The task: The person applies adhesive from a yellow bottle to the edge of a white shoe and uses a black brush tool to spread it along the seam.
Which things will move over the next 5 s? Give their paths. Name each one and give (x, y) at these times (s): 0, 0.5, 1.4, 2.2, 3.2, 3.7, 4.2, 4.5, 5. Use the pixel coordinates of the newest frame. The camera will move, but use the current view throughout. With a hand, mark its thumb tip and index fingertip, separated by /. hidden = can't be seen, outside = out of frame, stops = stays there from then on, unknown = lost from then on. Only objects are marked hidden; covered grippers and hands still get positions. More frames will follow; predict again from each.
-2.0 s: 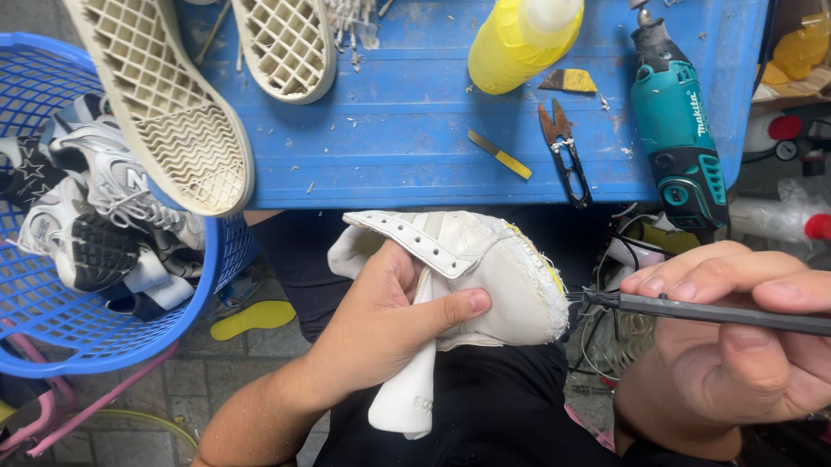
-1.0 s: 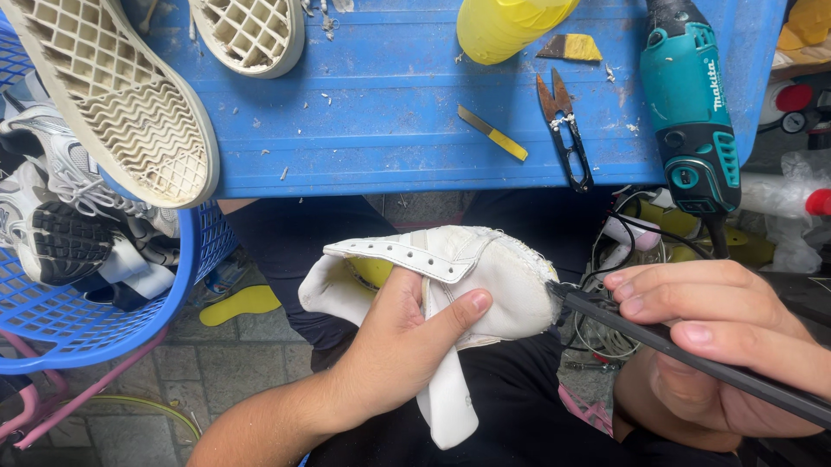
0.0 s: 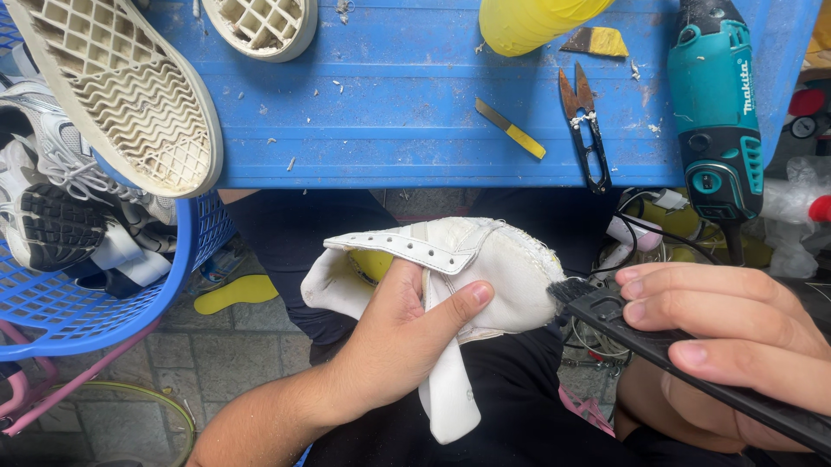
white Adidas shoe without sole: (451, 272) (449, 270) (446, 270) (438, 264) (411, 270) (408, 296) (390, 266) (387, 264) (395, 280)
black brush: (682, 365) (658, 363) (641, 371) (687, 361) (554, 280) (552, 251) (557, 190) (541, 115) (530, 177)
yellow adhesive bottle: (536, 17) (536, 17) (536, 17) (536, 17) (536, 17) (536, 17) (536, 17) outside (571, 42)
left hand: (481, 289)/(485, 254) (476, 287)/(480, 249) (469, 285)/(477, 244) (436, 277)/(454, 247) (379, 280)/(442, 255) (447, 265)/(467, 217) (410, 361)/(421, 310) (405, 359)/(415, 337) (406, 360)/(410, 341)
right hand: (685, 376)/(694, 338) (671, 375)/(686, 348) (608, 368)/(679, 366) (684, 374)/(686, 334) (450, 304)/(524, 282) (462, 299)/(530, 271) (587, 139)/(567, 184) (628, 37)/(493, 45) (678, 80)/(582, 44)

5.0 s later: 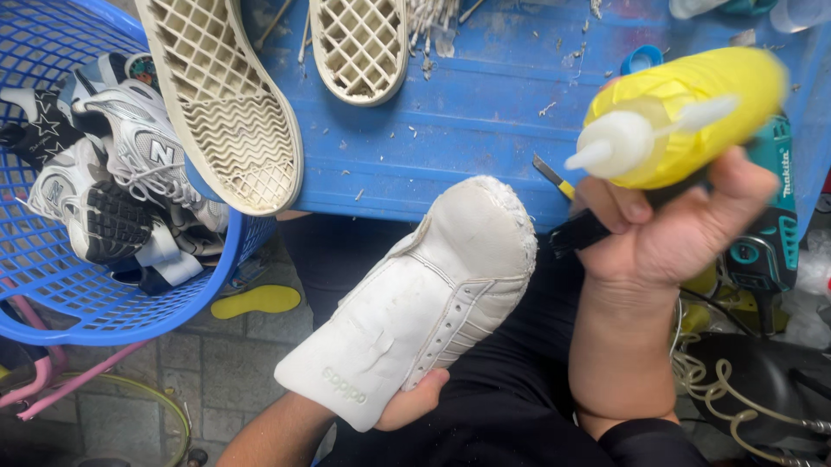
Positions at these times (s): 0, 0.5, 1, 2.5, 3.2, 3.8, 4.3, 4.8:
white Adidas shoe without sole: (431, 298) (427, 298) (428, 300) (421, 294) (417, 289) (413, 285) (384, 287) (403, 304)
black brush: (595, 224) hidden hidden hidden hidden hidden (581, 259) (579, 175)
yellow adhesive bottle: (682, 117) (713, 216) (712, 211) (715, 237) (716, 250) (709, 255) (651, 149) (611, 60)
left hand: (436, 381)/(440, 361) (427, 378)/(429, 367) (428, 385)/(432, 371) (424, 383)/(435, 355) (420, 381)/(444, 344) (421, 380)/(440, 339) (403, 390)/(423, 318) (416, 388)/(427, 332)
right hand: (765, 160)/(669, 109) (810, 277)/(737, 173) (822, 276)/(719, 175) (807, 293)/(735, 194) (803, 303)/(742, 206) (794, 301)/(736, 210) (742, 158)/(638, 134) (646, 79)/(546, 85)

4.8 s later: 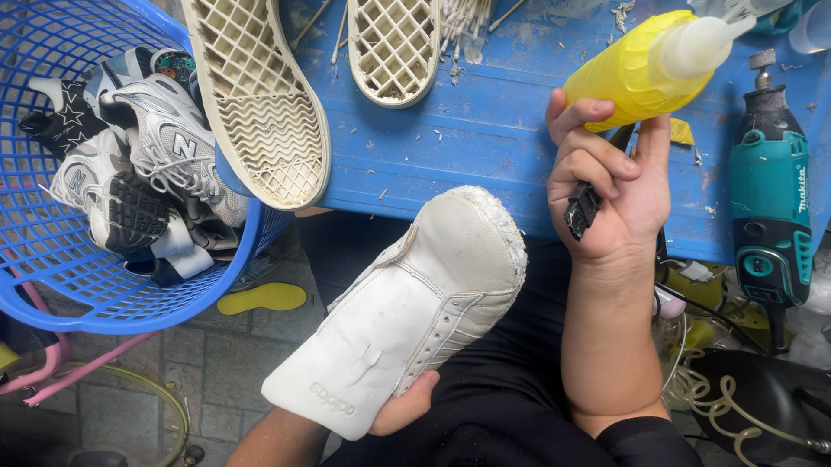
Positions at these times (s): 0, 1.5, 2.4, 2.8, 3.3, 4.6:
white Adidas shoe without sole: (415, 305) (445, 324) hidden hidden hidden hidden
black brush: (597, 184) (699, 319) (687, 361) (687, 367) (672, 377) (644, 382)
left hand: (426, 388)/(438, 333) (429, 396)/(440, 351) unknown
right hand: (668, 92)/(569, 94) (689, 325)/(761, 288) (678, 371)/(727, 352) (685, 381)/(730, 369) (675, 390)/(690, 376) (665, 405)/(713, 395)

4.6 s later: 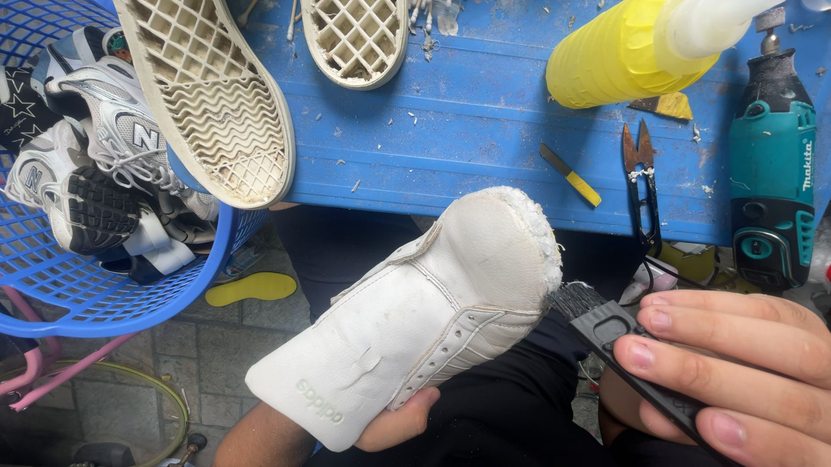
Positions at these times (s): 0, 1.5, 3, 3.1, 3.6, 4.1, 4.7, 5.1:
white Adidas shoe without sole: hidden (428, 298) (428, 291) (429, 290) (431, 289) (431, 288) (437, 288) (443, 284)
black brush: (643, 374) (624, 372) (631, 372) (627, 372) (619, 371) (619, 376) (635, 385) (648, 377)
right hand: (665, 397)/(717, 388) (607, 390)/(689, 390) (603, 377)/(660, 368) (596, 380)/(646, 368) (592, 375)/(649, 379) (598, 377)/(646, 376) (611, 381)/(657, 377) (631, 372)/(656, 353)

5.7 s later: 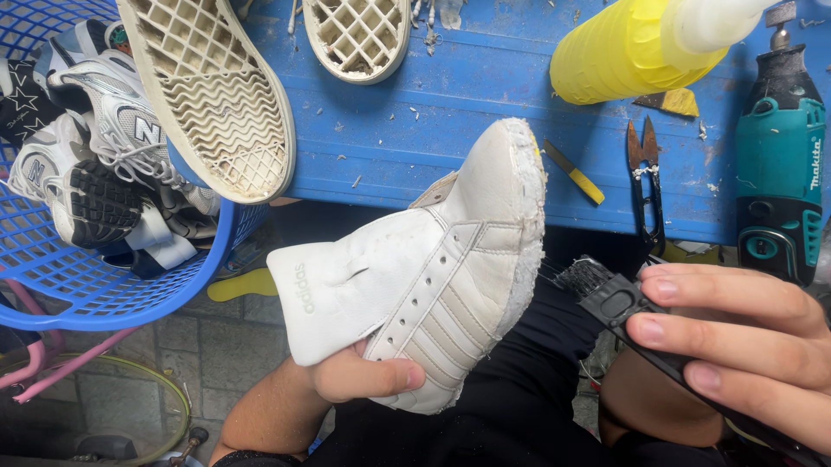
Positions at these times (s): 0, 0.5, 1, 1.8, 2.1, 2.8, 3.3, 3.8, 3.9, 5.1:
white Adidas shoe without sole: (448, 279) (471, 276) (473, 268) (481, 235) (469, 238) (471, 239) (441, 263) (409, 274) (396, 269) (431, 271)
black brush: (669, 359) (662, 353) (639, 366) (629, 328) (662, 331) (655, 325) (728, 283) (682, 225) (612, 197) hidden
yellow adhesive bottle: (636, 47) (636, 47) (636, 47) (636, 47) (636, 47) (636, 47) (636, 47) (636, 47) (636, 47) (706, 206)
left hand: (405, 375)/(436, 255) (402, 347)/(465, 273) (393, 321)/(461, 276) (397, 285)/(469, 244) (394, 289)/(469, 246) (407, 327)/(473, 256) (438, 367)/(468, 269) (360, 362)/(421, 240) (342, 357)/(405, 235) (366, 339)/(431, 273)
right hand: (665, 370)/(719, 352) (677, 348)/(714, 337) (618, 357)/(665, 344) (614, 337)/(626, 326) (632, 346)/(646, 331) (617, 332)/(631, 313) (742, 286)/(741, 243) (766, 178)/(664, 160) (738, 127)/(583, 123) (804, 288)/(777, 139)

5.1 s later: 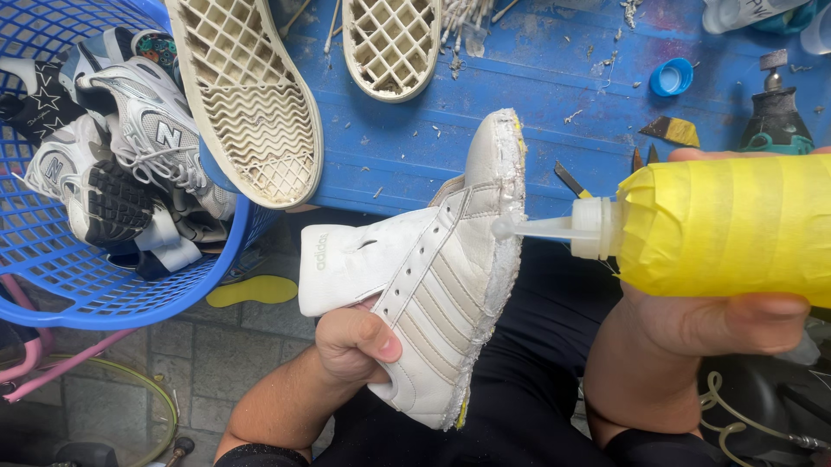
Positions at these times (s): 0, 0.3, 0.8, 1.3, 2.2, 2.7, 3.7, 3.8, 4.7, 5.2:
white Adidas shoe without sole: (449, 279) (451, 279) (448, 270) (453, 267) (458, 260) (461, 256) (440, 254) (439, 254) (442, 265) (455, 273)
black brush: hidden hidden hidden hidden hidden hidden hidden hidden (601, 190) (707, 276)
yellow adhesive bottle: (725, 226) (726, 218) (726, 243) (724, 269) (710, 321) (701, 349) (710, 337) (715, 295) (656, 83) (653, 86)
left hand: (384, 342)/(448, 281) (384, 345)/(449, 284) (380, 337)/(448, 274) (385, 331)/(454, 265) (387, 315)/(460, 256) (392, 307)/(476, 244) (371, 297)/(461, 229) (364, 299)/(463, 221) (375, 326)/(437, 263) (387, 330)/(448, 270)
right hand: (810, 306)/(785, 169) (785, 286)/(757, 181) (779, 310)/(793, 188) (778, 319)/(762, 209) (693, 342)/(724, 275) (676, 283)/(687, 387) (698, 378)/(686, 267) (711, 348)/(688, 243) (703, 123)/(591, 123) (796, 345)/(740, 253)

